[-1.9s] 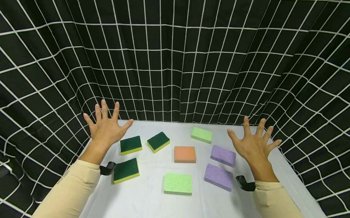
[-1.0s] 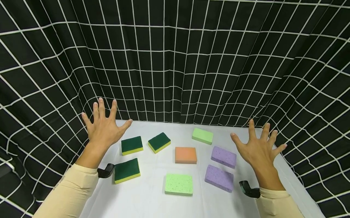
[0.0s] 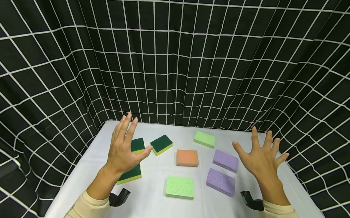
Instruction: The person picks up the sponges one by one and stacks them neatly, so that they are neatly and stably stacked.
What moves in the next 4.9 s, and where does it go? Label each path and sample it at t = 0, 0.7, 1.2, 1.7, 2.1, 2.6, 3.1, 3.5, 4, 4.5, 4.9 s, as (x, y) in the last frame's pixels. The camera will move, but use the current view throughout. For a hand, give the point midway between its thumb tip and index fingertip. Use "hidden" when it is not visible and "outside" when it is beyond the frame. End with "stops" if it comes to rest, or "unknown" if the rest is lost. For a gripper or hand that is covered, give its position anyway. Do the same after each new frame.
left hand: (146, 133) (159, 160) (167, 169) (172, 177) (173, 183) stops
right hand: (249, 135) (247, 138) (245, 141) (244, 142) (243, 143) (243, 144) (249, 151) (259, 160) (251, 171) (242, 178) (234, 183)

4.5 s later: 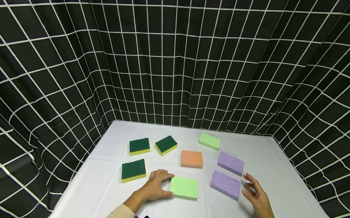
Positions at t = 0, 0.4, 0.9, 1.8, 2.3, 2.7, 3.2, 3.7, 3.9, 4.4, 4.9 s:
purple sponge: (225, 185) (225, 185) (226, 184) (228, 184) (231, 181) (231, 179) (230, 179) (224, 180) (220, 180) (211, 180) (203, 180)
right hand: (248, 181) (239, 186) (239, 189) (241, 189) (244, 184) (245, 182) (243, 182) (238, 184) (235, 184) (226, 184) (217, 183)

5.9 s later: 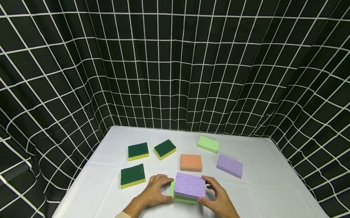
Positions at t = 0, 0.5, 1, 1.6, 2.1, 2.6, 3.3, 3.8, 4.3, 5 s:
right hand: (204, 188) (199, 189) (198, 190) (197, 190) (198, 189) (198, 190) (198, 190) (198, 190) (204, 185) (228, 176)

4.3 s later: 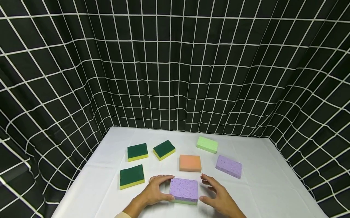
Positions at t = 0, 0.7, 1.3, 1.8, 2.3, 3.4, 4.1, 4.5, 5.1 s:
right hand: (203, 185) (227, 176) (255, 157) (256, 151) (253, 155) (242, 167) (241, 169) (241, 169) (246, 170)

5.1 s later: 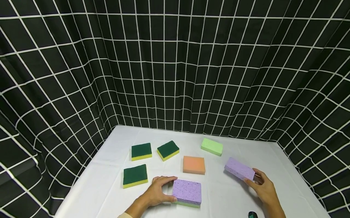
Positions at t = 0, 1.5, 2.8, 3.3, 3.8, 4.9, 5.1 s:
purple sponge: (240, 170) (236, 167) (218, 175) (206, 178) (197, 182) (188, 187) (187, 188)
right hand: (252, 174) (250, 172) (233, 178) (221, 181) (212, 184) (201, 188) (200, 189)

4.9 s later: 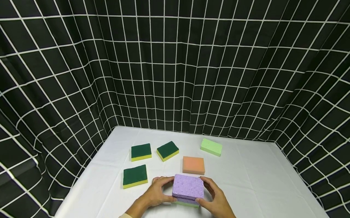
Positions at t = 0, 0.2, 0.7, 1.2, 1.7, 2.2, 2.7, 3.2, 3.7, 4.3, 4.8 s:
right hand: (201, 188) (200, 189) (200, 189) (201, 189) (201, 190) (201, 190) (213, 179) (227, 158) (221, 154) (223, 151) (226, 150)

